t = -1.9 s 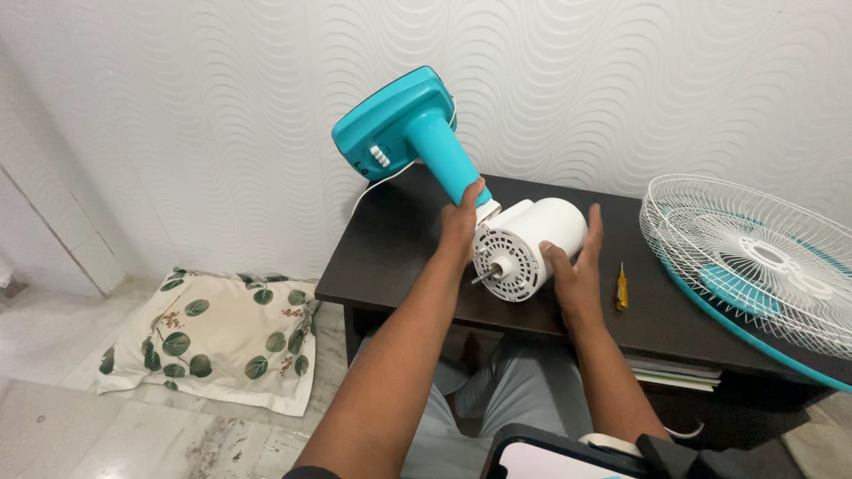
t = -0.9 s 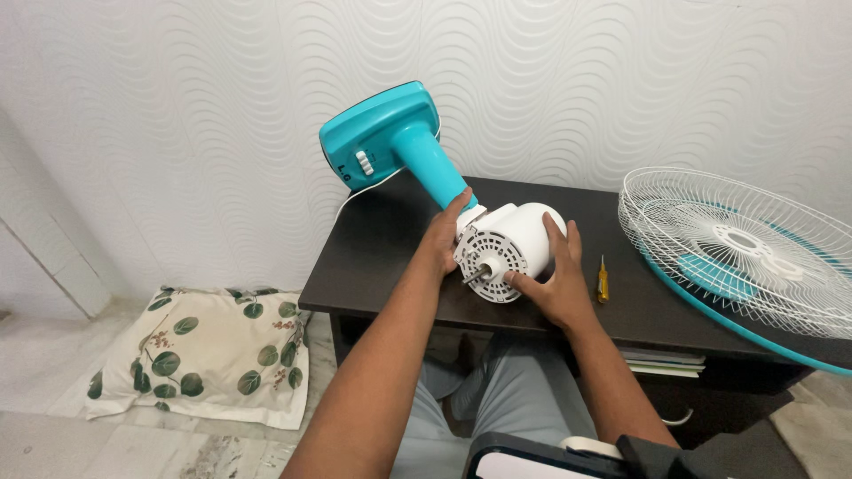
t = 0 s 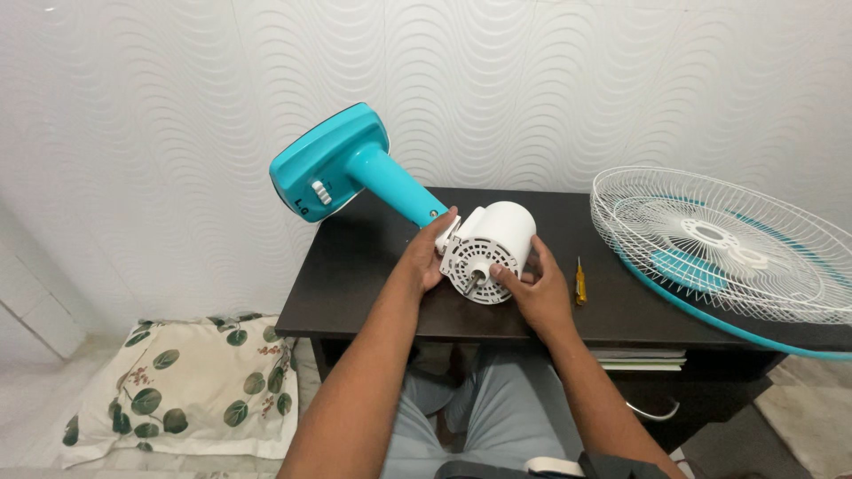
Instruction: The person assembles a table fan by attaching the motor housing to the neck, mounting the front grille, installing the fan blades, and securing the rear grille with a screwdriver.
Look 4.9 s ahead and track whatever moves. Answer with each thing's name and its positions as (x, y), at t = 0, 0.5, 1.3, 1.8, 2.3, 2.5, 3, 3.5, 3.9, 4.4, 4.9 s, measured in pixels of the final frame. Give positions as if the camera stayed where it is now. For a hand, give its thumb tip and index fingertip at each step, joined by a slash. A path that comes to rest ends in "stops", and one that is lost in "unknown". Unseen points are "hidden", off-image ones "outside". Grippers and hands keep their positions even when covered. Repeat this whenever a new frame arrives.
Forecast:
left hand: (451, 212)/(460, 220) (461, 212)/(475, 222) (463, 212)/(473, 219) (467, 212)/(478, 222) (468, 212)/(481, 223) (469, 213)/(481, 224) (471, 216)/(480, 225) (469, 218)/(477, 227) (467, 216)/(478, 225) stops
right hand: (495, 268)/(532, 238) (518, 253)/(542, 233) (526, 251)/(540, 227) (527, 248)/(541, 228) (525, 249)/(540, 228) (527, 250)/(540, 228) (530, 251)/(539, 231) (531, 253)/(540, 234) (531, 257)/(536, 230) (536, 254)/(542, 234) (525, 261)/(538, 234)

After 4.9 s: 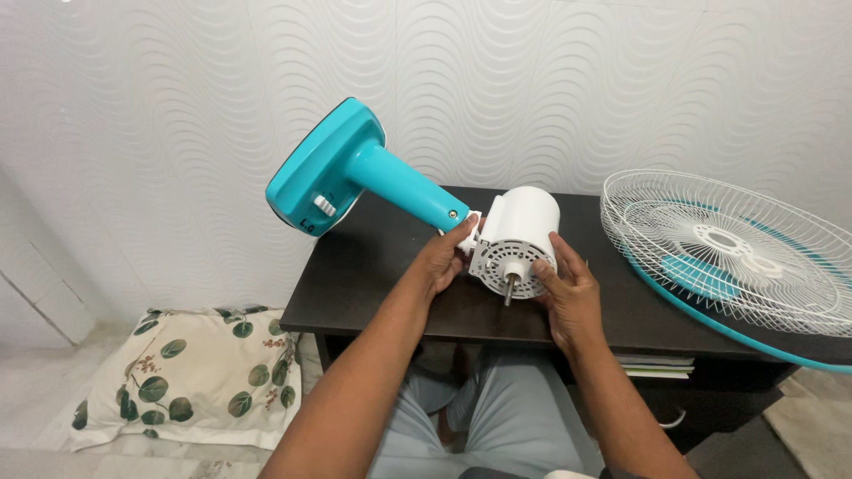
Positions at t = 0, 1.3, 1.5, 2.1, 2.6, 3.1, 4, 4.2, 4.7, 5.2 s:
left hand: (473, 216)/(484, 220) (488, 227)/(494, 231) (489, 226)/(497, 234) (487, 223)/(497, 237) (488, 223)/(494, 236) (485, 224)/(496, 236) (485, 223)/(495, 234) (486, 224)/(496, 237) (487, 224)/(491, 234) (501, 244)/(504, 231)
right hand: (535, 263)/(549, 236) (518, 258)/(565, 228) (518, 259)/(565, 231) (520, 261)/(560, 226) (525, 259)/(554, 230) (527, 257)/(553, 229) (518, 262)/(557, 227) (515, 262)/(564, 229) (517, 261)/(558, 230) (527, 251)/(556, 234)

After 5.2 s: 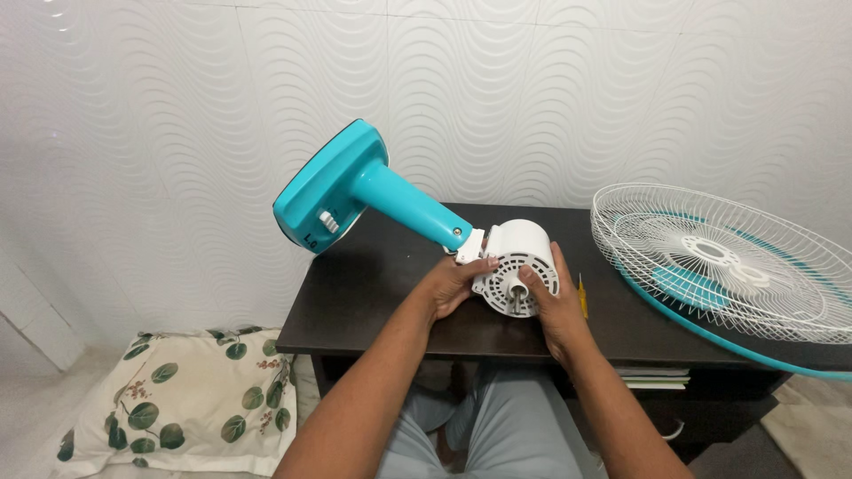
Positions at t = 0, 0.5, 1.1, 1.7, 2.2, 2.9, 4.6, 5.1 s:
teal table fan body with white motor: (414, 209) (416, 203) (412, 202) (414, 209) (414, 208) (417, 214) (397, 212) (419, 215)
left hand: (497, 262)/(499, 248) (491, 259)/(492, 250) (488, 259)/(486, 247) (474, 237)/(490, 248) (479, 238)/(487, 243) (471, 234)/(489, 243) unknown
right hand: (522, 269)/(551, 251) (526, 267)/(549, 248) (521, 271)/(551, 249) (532, 271)/(556, 248) (543, 275)/(549, 247) (528, 272)/(547, 249) (511, 278)/(533, 261) (528, 276)/(556, 262)

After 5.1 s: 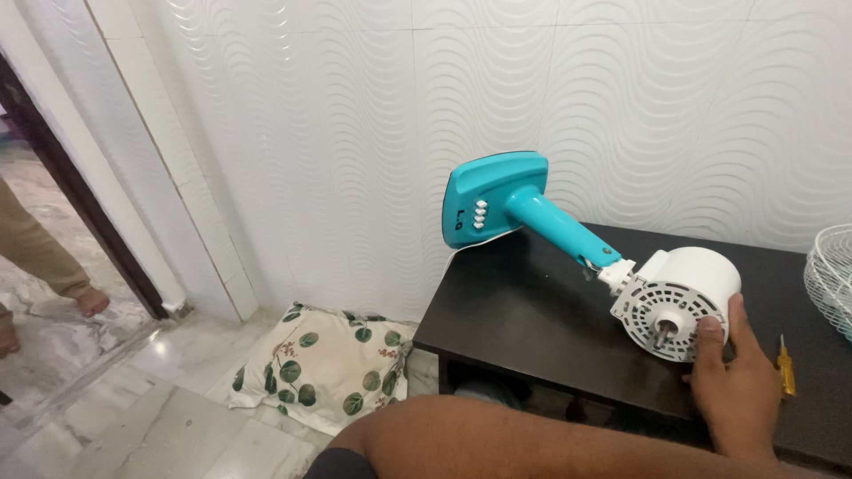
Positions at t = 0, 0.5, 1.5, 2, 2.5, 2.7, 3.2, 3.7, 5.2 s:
teal table fan body with white motor: (566, 233) (572, 234) (568, 231) (563, 229) (557, 234) (557, 233) (559, 232) (557, 231) (518, 278)
right hand: (701, 318)/(741, 308) (716, 315)/(743, 293) (688, 331)/(741, 313) (683, 346)/(733, 309) (708, 350)/(731, 310) (699, 349)/(729, 312) (701, 342)/(729, 310) (702, 342)/(727, 313) (683, 338)/(778, 309)

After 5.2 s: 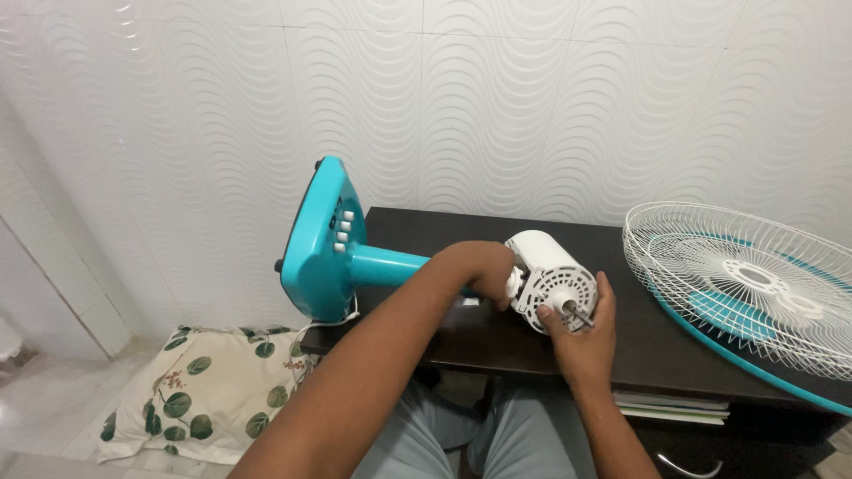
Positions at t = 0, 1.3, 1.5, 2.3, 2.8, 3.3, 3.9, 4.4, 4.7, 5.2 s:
teal table fan body with white motor: (405, 269) (441, 288) (445, 293) (446, 297) (448, 293) (447, 291) (448, 294) (408, 291) (401, 287) (412, 272)
left hand: (499, 309)/(498, 289) (530, 277)/(559, 237) (520, 276)/(554, 239) (523, 276)/(557, 247) (548, 267)/(557, 240) (539, 277)/(556, 242) (549, 262)/(559, 244) (553, 281)/(555, 247) (558, 275)/(512, 275) (556, 285)/(536, 253)
right hand: (541, 307)/(605, 274) (538, 284)/(556, 259) (523, 277)/(555, 263) (541, 278)/(559, 257) (541, 280)/(561, 257) (540, 282)/(555, 261) (538, 298)/(561, 258) (548, 319)/(610, 270) (542, 326)/(590, 279) (538, 321)/(563, 294)

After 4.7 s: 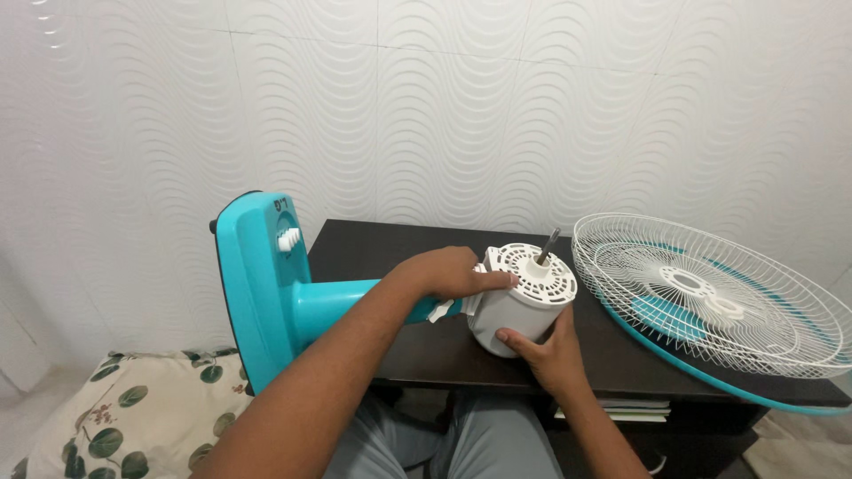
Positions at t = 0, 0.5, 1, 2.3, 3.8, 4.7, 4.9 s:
teal table fan body with white motor: (362, 298) (373, 283) (373, 278) (387, 272) (383, 264) (361, 257) (361, 257)
yellow screwdriver: hidden hidden hidden hidden (565, 318) (578, 334) (574, 327)
left hand: (514, 283)/(472, 283) (512, 293)/(493, 262) (505, 270)/(486, 258) (500, 320)/(487, 256) (506, 304)/(481, 239) (499, 268)/(482, 269) (500, 270)/(483, 269)
right hand: (500, 332)/(545, 285) (496, 327)/(520, 300) (525, 320)/(549, 285) (506, 334)/(533, 298) (566, 333)/(577, 319) (573, 337)/(578, 327) (567, 330)/(572, 321)

